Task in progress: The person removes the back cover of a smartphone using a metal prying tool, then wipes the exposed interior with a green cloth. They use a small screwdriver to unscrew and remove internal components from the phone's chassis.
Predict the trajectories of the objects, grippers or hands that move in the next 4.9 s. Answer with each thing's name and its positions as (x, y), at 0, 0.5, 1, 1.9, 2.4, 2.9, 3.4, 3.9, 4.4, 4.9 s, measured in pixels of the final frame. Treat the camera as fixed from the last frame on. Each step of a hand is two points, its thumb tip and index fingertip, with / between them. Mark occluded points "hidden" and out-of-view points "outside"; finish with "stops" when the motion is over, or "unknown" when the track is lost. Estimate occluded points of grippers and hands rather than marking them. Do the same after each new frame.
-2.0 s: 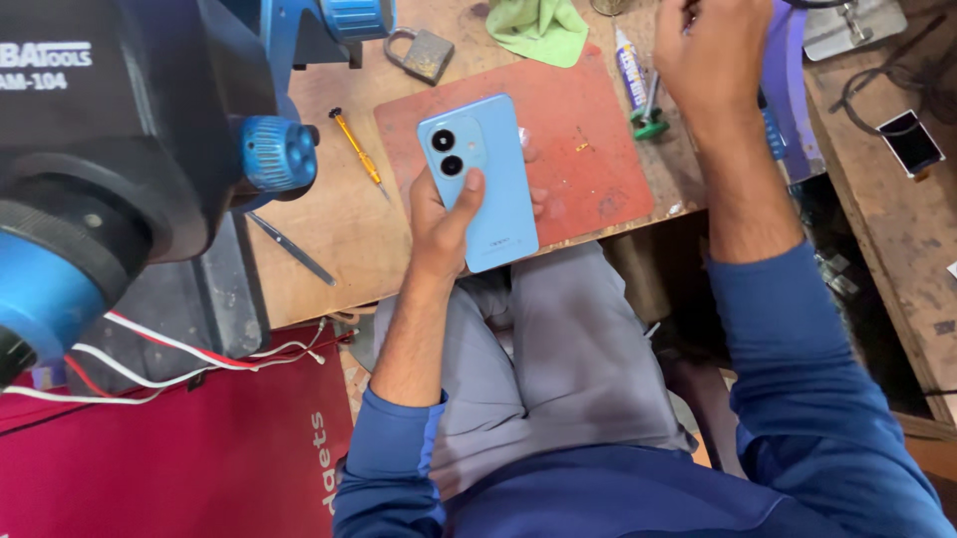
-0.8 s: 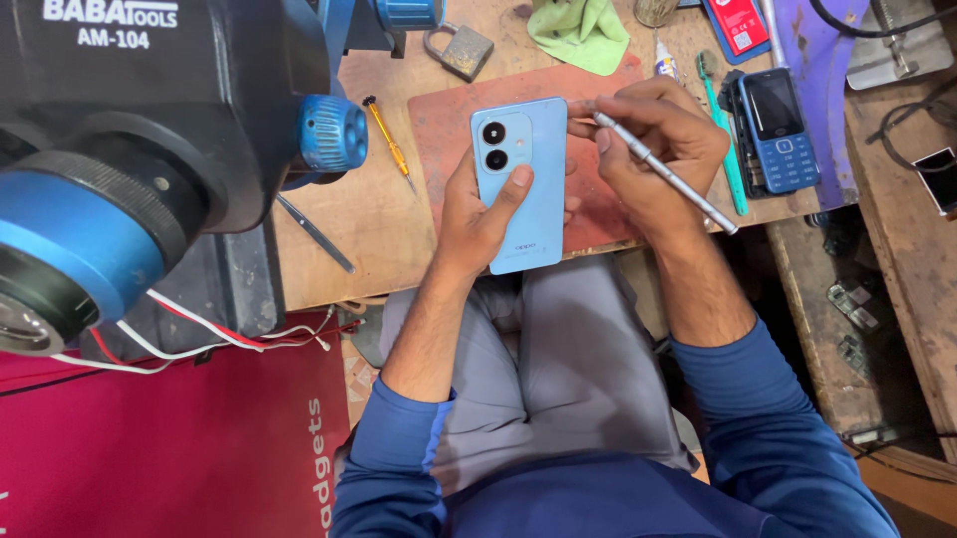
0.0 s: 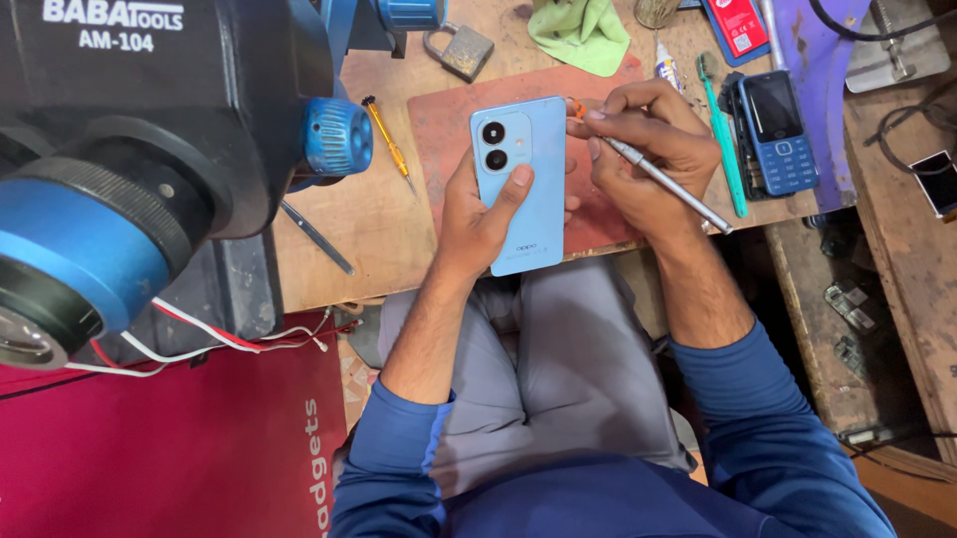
smartphone body: (520, 185) (522, 187) (486, 169) (475, 174) (476, 175) (475, 177) (484, 178) (500, 153) (493, 154) (530, 140)
light blue phone back cover: (520, 185) (522, 187) (486, 169) (475, 174) (476, 175) (475, 177) (489, 173) (504, 150) (496, 151) hidden
silver metal prying knife: (658, 175) (653, 189) (644, 284) (589, 312) (589, 312) (573, 340) (596, 327) (626, 291) (628, 301) (640, 245)
left hand: (524, 169)/(531, 134) (528, 169)/(533, 140) (420, 146)/(492, 110) (412, 165)/(489, 129) (413, 165)/(488, 132) (412, 167)/(496, 137) (458, 153)/(465, 129) (548, 207)/(461, 108) (548, 200)/(450, 111) (603, 200)/(476, 96)
right hand: (596, 140)/(590, 117) (590, 149)/(592, 122) (567, 252)/(572, 237) (518, 288)/(524, 279) (519, 287)/(522, 278) (513, 288)/(516, 287) (542, 270)/(549, 263) (569, 233)/(581, 229) (576, 251)/(588, 238) (598, 209)/(596, 181)

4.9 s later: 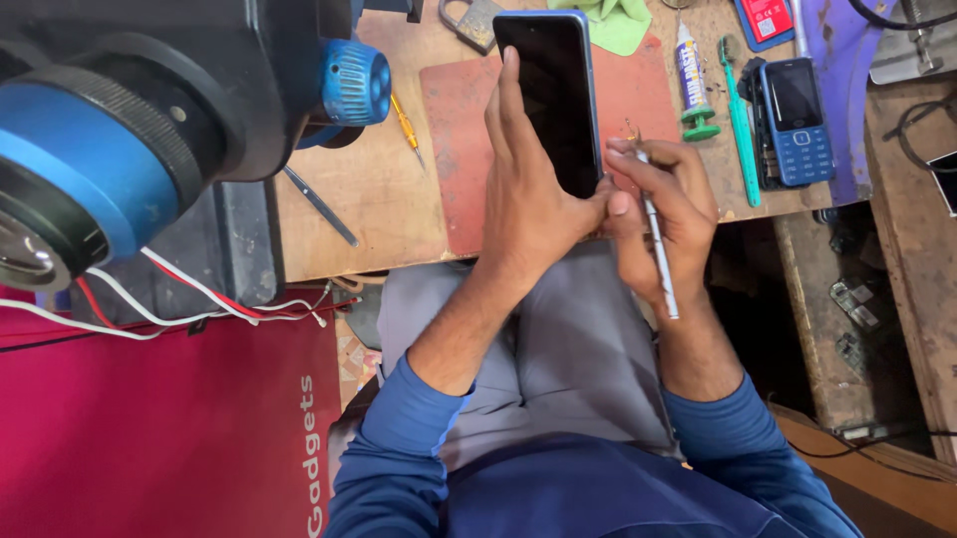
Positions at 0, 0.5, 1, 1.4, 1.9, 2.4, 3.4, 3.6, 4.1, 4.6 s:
smartphone body: (550, 108) (561, 109) (562, 121) (567, 118) (557, 119) (527, 134) (554, 133) (574, 130) (597, 105) (613, 101)
light blue phone back cover: hidden hidden hidden hidden hidden (539, 127) (569, 127) (591, 116) (625, 78) (640, 67)
silver metal prying knife: (655, 229) (643, 232) (634, 231) (672, 223) (667, 197) (653, 213) (677, 241) (699, 239) (719, 227) (710, 237)
left hand: (620, 179)/(498, 54) (614, 173)/(506, 71) (620, 180)/(515, 82) (615, 187)/(520, 80) (619, 196)/(507, 72) (591, 204)/(505, 95) (613, 231)/(518, 87) (588, 208)/(524, 75) (591, 217)/(480, 60) (615, 229)/(476, 48)
right hand: (615, 188)/(616, 158) (606, 188)/(609, 153) (619, 182)/(618, 139) (658, 167)/(661, 126) (623, 179)/(626, 139) (589, 225)/(601, 153) (632, 239)/(628, 172) (659, 243)/(646, 170) (689, 247)/(665, 146) (680, 259)/(664, 147)

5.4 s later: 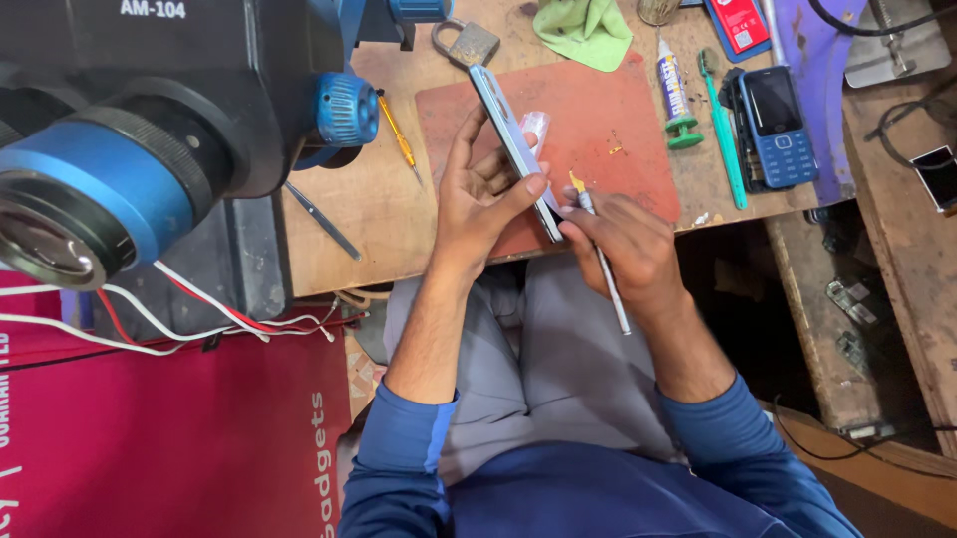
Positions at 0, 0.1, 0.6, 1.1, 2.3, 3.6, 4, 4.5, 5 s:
smartphone body: (514, 154) (516, 156) (515, 150) (502, 153) (512, 153) (505, 173) (504, 171) (503, 171) (494, 183)
light blue phone back cover: (520, 146) (522, 149) (518, 146) (506, 139) (517, 144) (510, 140) (522, 130) (534, 109) (654, 35)
silver metal prying knife: (604, 263) (603, 264) (626, 234) (612, 227) (617, 222) (617, 190) (627, 170) (647, 147) (785, 119)
left hand: (538, 187)/(483, 105) (539, 187)/(482, 107) (537, 176)/(484, 109) (531, 180)/(478, 103) (538, 186)/(479, 105) (513, 173)/(500, 128) (515, 173)/(501, 126) (512, 174)/(499, 130) (501, 188)/(501, 141)
right hand: (564, 223)/(571, 209) (566, 216)/(574, 209) (577, 202)/(569, 202) (564, 196)/(570, 195) (583, 181)/(591, 173) (590, 153)/(594, 143) (600, 126)/(608, 116) (627, 97)/(635, 85) (725, 47)/(723, 62)

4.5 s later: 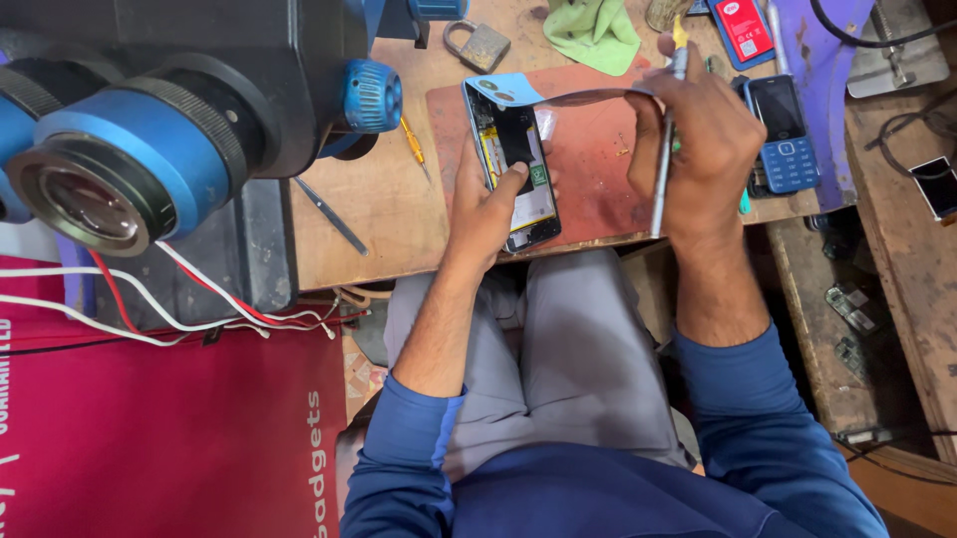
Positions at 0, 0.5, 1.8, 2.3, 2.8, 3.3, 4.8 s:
smartphone body: (513, 164) (505, 176) (385, 232) (367, 230) (324, 298) (346, 323) (412, 284)
light blue phone back cover: (553, 99) (675, 27) (478, 132) (454, 149) (452, 116) (544, 132) (544, 132)
silver metal prying knife: (665, 142) (806, 117) (560, 174) (542, 241) (461, 207) (437, 213) (662, 122)
small clear plastic bag: (544, 123) (544, 123) (544, 123) (544, 123) (441, 178) (408, 159) (403, 135)
left hand: (522, 167)/(510, 123) (512, 181)/(513, 134) (341, 235)/(375, 192) (319, 231)/(348, 183) (262, 328)/(297, 250) (292, 360)/(320, 287) (345, 291)/(409, 242)
right hand: (646, 90)/(656, 78) (747, 43)/(743, 58) (523, 150)/(537, 114) (504, 192)/(504, 175) (457, 176)/(445, 161) (426, 167)/(426, 143) (636, 77)/(639, 66)

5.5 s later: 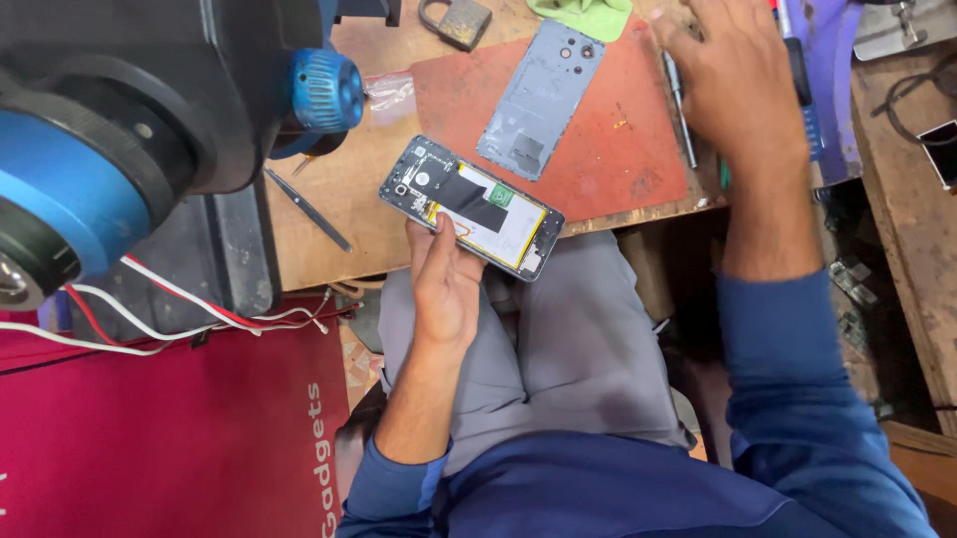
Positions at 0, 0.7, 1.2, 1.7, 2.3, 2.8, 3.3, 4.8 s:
smartphone body: (471, 208) (497, 218) (477, 246) (507, 203) (531, 188) (532, 185) (529, 181) (563, 172)
light blue phone back cover: (541, 100) (541, 100) (509, 112) (494, 72) stops
green cloth: (583, 15) (583, 15) (583, 15) (583, 15) (583, 15) (576, 7) outside (489, 154)
green toothbrush: (724, 173) (722, 100) stops
left hand: (438, 220)/(439, 183) (480, 248)/(453, 191) (450, 277)/(434, 221) (475, 257)/(467, 188) (486, 268)/(434, 194) (510, 233)/(460, 146) (491, 230)/(440, 139) (495, 223)/(428, 138)
right hand: (684, 70)/(664, 36) (565, 151)/(601, 90) (520, 158)/(545, 113) (550, 254)/(541, 155) (564, 234)/(551, 144) (591, 13)/outside outside (486, 221)/(459, 177)

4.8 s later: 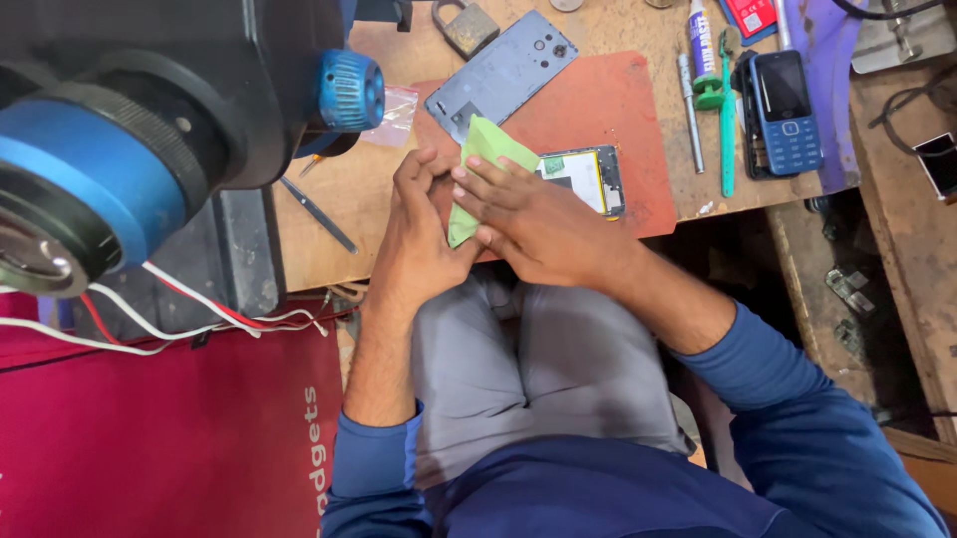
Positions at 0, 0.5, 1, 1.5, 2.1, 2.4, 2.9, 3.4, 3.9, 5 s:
smartphone body: (561, 182) (527, 190) (530, 189) stops
light blue phone back cover: (501, 78) (501, 78) (501, 78) (501, 78) (501, 78) (501, 78) (497, 84) (514, 101) (506, 114) (548, 87)
green cloth: (486, 164) (571, 160) (586, 184) (645, 48) (611, 55) (611, 55) (611, 55) (555, 40) (507, 71) (479, 123)
small yellow screwdriver: (316, 161) (316, 161) (316, 161) (316, 161) (424, 185) (486, 199) (696, 122) (584, 68) (522, 84) (484, 154)
left hand: (493, 232)/(427, 147) (493, 233)/(432, 156) (494, 232)/(434, 160) (492, 232)/(423, 147) (321, 160)/(319, 137) (464, 232)/(465, 206) (484, 132)/(429, 59) (478, 154)/(448, 77) (480, 149)/(460, 106) (468, 148)/(463, 106)
right hand: (483, 230)/(457, 186) (589, 207)/(571, 167) (611, 226)/(614, 212) (669, 98)/(670, 72) (676, 175)/(674, 201) (550, 254)/(559, 202) (666, 126)/(672, 118) (590, 77)/(581, 53) (544, 101)/(529, 89) (516, 162)/(484, 151)

